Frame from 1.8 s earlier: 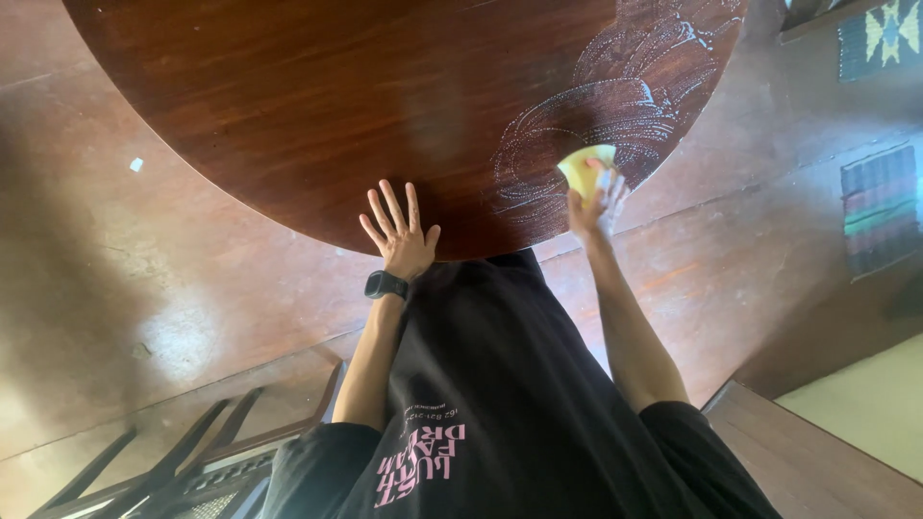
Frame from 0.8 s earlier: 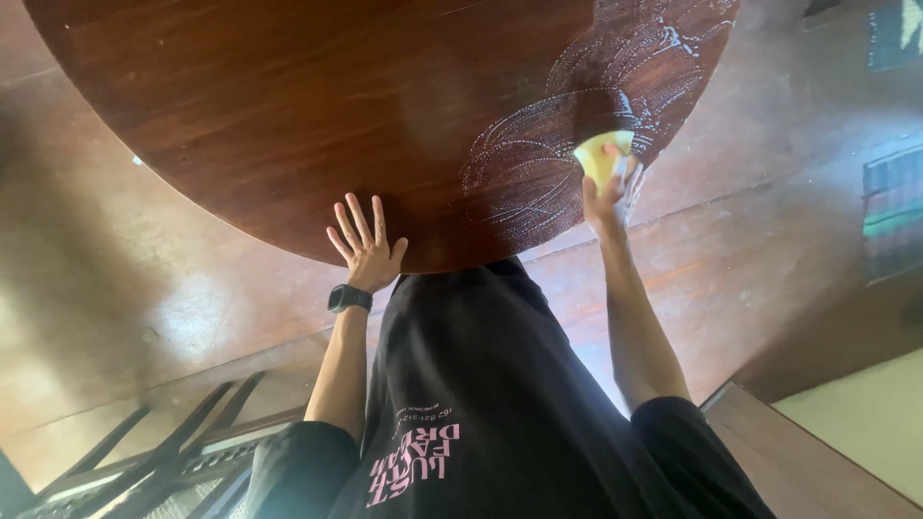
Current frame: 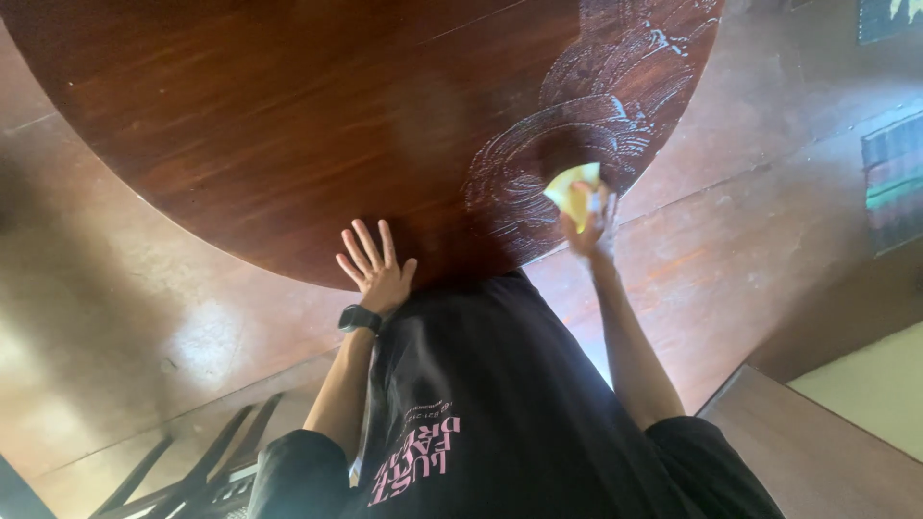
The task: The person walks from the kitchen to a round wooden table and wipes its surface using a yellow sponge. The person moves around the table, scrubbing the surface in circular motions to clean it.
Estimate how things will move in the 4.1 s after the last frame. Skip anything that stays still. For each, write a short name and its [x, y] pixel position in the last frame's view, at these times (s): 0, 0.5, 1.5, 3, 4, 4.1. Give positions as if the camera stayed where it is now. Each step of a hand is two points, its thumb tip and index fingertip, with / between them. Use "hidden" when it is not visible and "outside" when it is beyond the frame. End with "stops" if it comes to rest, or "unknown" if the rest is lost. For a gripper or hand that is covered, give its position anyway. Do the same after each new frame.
yellow sponge: [575, 192] [423, 188] [367, 206] [508, 242] [517, 251] [528, 237]
left hand: [415, 261]/[383, 223] [345, 254]/[334, 215] [323, 251]/[293, 205] [317, 248]/[287, 203] stops
right hand: [564, 212]/[576, 185] [411, 212]/[429, 188] [362, 232]/[361, 196] [493, 256]/[521, 241] [501, 261]/[520, 239] [514, 251]/[529, 226]

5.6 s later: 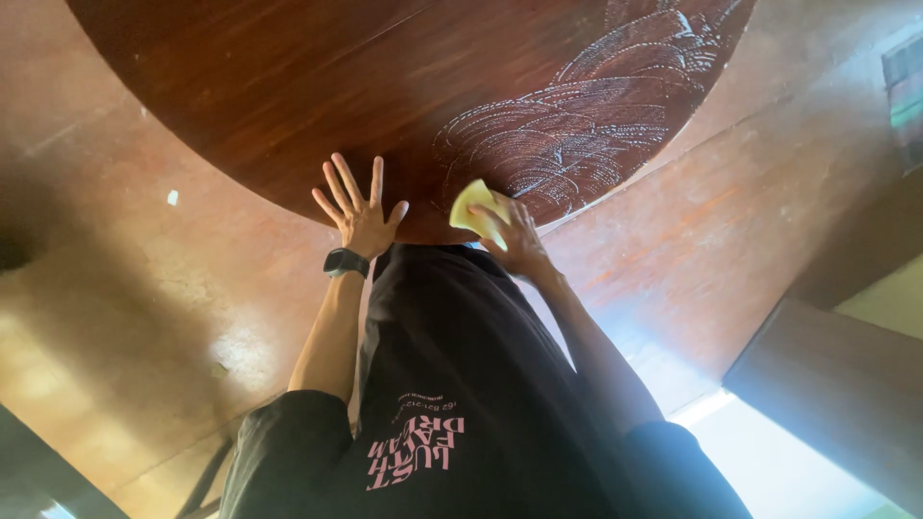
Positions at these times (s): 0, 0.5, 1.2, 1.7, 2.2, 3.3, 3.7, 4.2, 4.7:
yellow sponge: [477, 211] [553, 169] [424, 215] [520, 192] [390, 192] [408, 179] [391, 136] [360, 195] [454, 187]
left hand: [408, 203]/[377, 157] [386, 210]/[373, 159] [298, 164]/[280, 103] stops
right hand: [479, 241]/[472, 207] [537, 185]/[558, 167] [406, 233]/[421, 208] [499, 198]/[526, 181] [376, 214]/[388, 183] [396, 203]/[405, 170] [379, 161]/[390, 127] [353, 224]/[352, 188] [439, 201]/[457, 177]

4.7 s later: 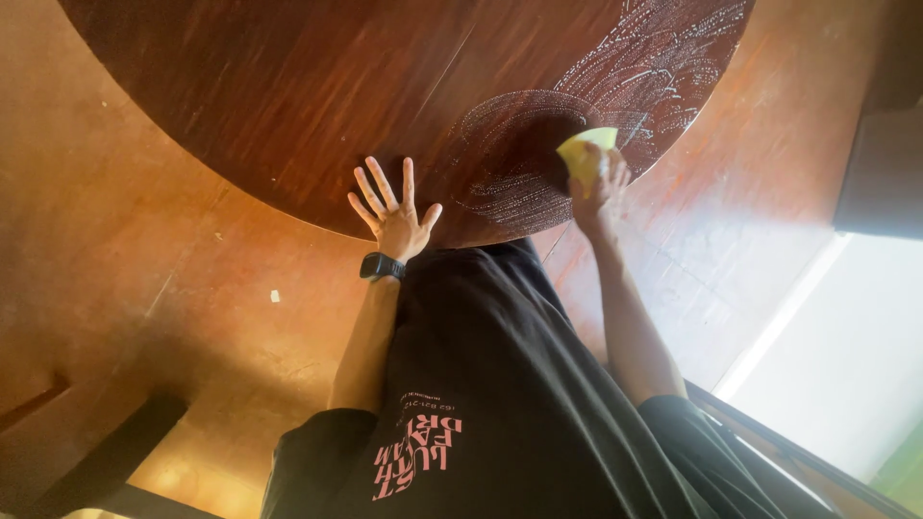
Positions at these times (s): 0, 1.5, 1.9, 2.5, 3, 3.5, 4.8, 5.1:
yellow sponge: [587, 154] [559, 143] [368, 104] [485, 152] [354, 142] [483, 187] [480, 180] [435, 198]
left hand: [438, 204]/[406, 159] [374, 180]/[382, 152] [312, 149]/[288, 95] [310, 155]/[287, 95] [313, 154]/[286, 93] [310, 153]/[287, 96] [313, 151]/[291, 96] [320, 155]/[301, 96]
right hand: [573, 175]/[590, 143] [538, 165]/[564, 133] [352, 140]/[355, 93] [470, 172]/[491, 136] [349, 178]/[344, 132] [466, 204]/[488, 176] [465, 195]/[484, 171] [418, 227]/[434, 192]

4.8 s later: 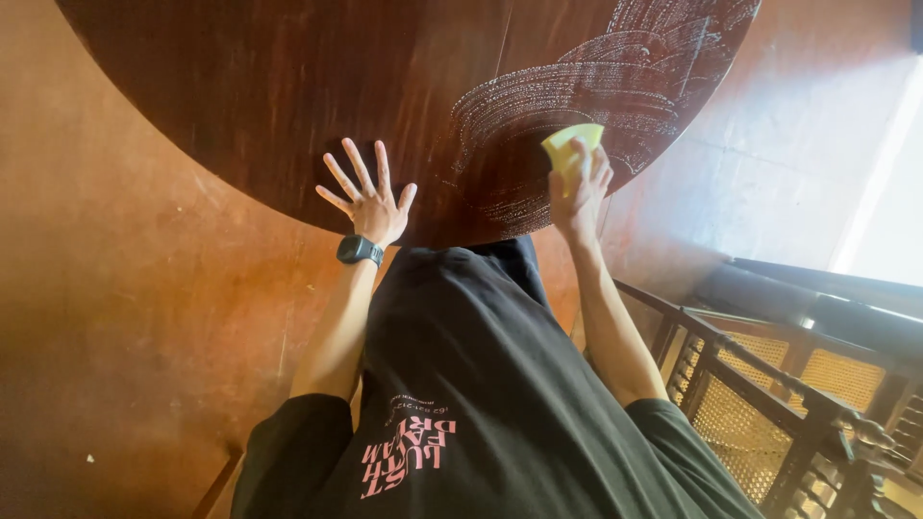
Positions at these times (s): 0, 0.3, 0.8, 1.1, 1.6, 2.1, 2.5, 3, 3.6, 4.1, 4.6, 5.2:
yellow sponge: [571, 151] [535, 185] [620, 167] [619, 156] [453, 106] [399, 183] [474, 144] [399, 185] [426, 164] [427, 217] [504, 164] [458, 221]
left hand: [410, 184]/[379, 143] [417, 185]/[387, 140] [416, 186]/[382, 140] [415, 190]/[382, 140] [321, 178]/[299, 123] [314, 181]/[295, 127] [311, 177]/[292, 126] [309, 178]/[289, 126] [307, 178]/[287, 126] [308, 177]/[288, 125] [312, 176]/[293, 125] [316, 179]/[298, 127]
right hand: [558, 171]/[576, 142] [526, 217]/[536, 179] [608, 193]/[623, 159] [599, 179]/[623, 144] [433, 140]/[452, 94] [389, 214]/[394, 177] [460, 166]/[476, 128] [397, 222]/[396, 178] [414, 193]/[427, 152] [420, 245]/[427, 212] [486, 190]/[507, 154] [442, 249]/[459, 214]

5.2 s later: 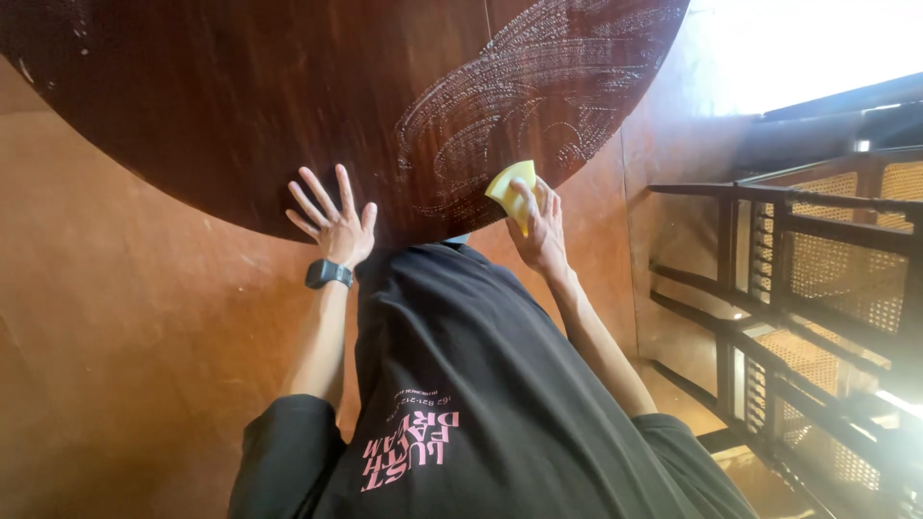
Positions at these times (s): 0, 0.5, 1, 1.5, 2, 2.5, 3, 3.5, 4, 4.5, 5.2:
yellow sponge: [513, 189] [493, 127] [271, 120] [425, 150] [309, 158] [402, 186] [331, 212] [465, 202] [344, 204] [406, 218] [414, 145]
left hand: [372, 207]/[341, 168] [306, 201]/[293, 163] [257, 200]/[217, 136] [255, 199]/[217, 137] [253, 199]/[212, 136] [252, 199]/[212, 137] [250, 198]/[209, 136] [247, 197]/[204, 137] [253, 197]/[212, 136] [258, 199]/[222, 135] [224, 201]/[211, 133]
right hand: [508, 221]/[514, 182] [466, 154]/[494, 112] [273, 167]/[253, 111] [404, 173]/[428, 130] [304, 198]/[297, 147] [386, 205]/[401, 169] [321, 246]/[323, 208] [442, 217]/[470, 188] [334, 235]/[336, 195] [398, 243]/[401, 209] [388, 163]/[417, 127]

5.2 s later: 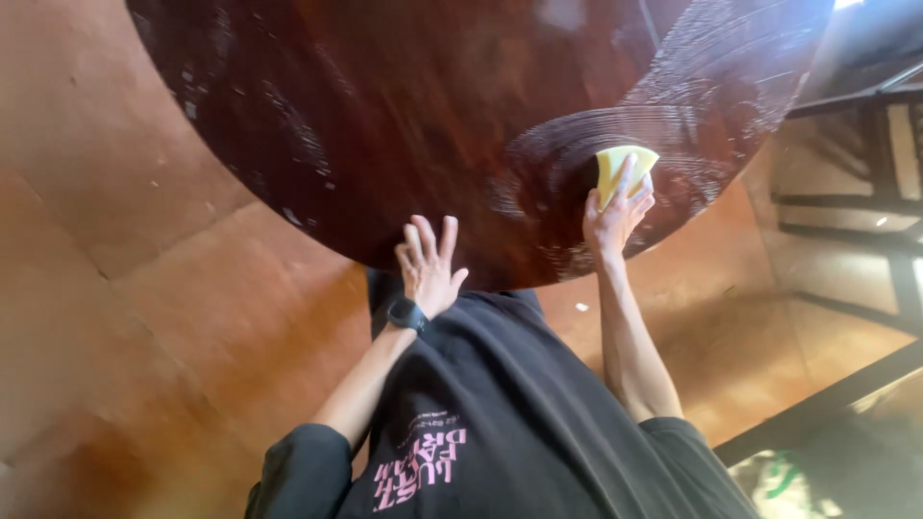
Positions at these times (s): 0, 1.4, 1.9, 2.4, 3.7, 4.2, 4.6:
yellow sponge: [625, 172] [482, 177] [523, 234] [479, 211] [461, 259] [569, 271] [532, 229]
left hand: [464, 273]/[450, 220] [381, 247]/[381, 198] [381, 249]/[382, 201] [379, 249]/[380, 200] [382, 250]/[384, 205] [386, 265]/[413, 227] [395, 276]/[428, 249]
right hand: [593, 194]/[633, 156] [462, 201]/[481, 172] [512, 252]/[524, 225] [467, 236]/[479, 204] [451, 288]/[459, 258] [553, 289]/[573, 267] [515, 251]/[534, 225]

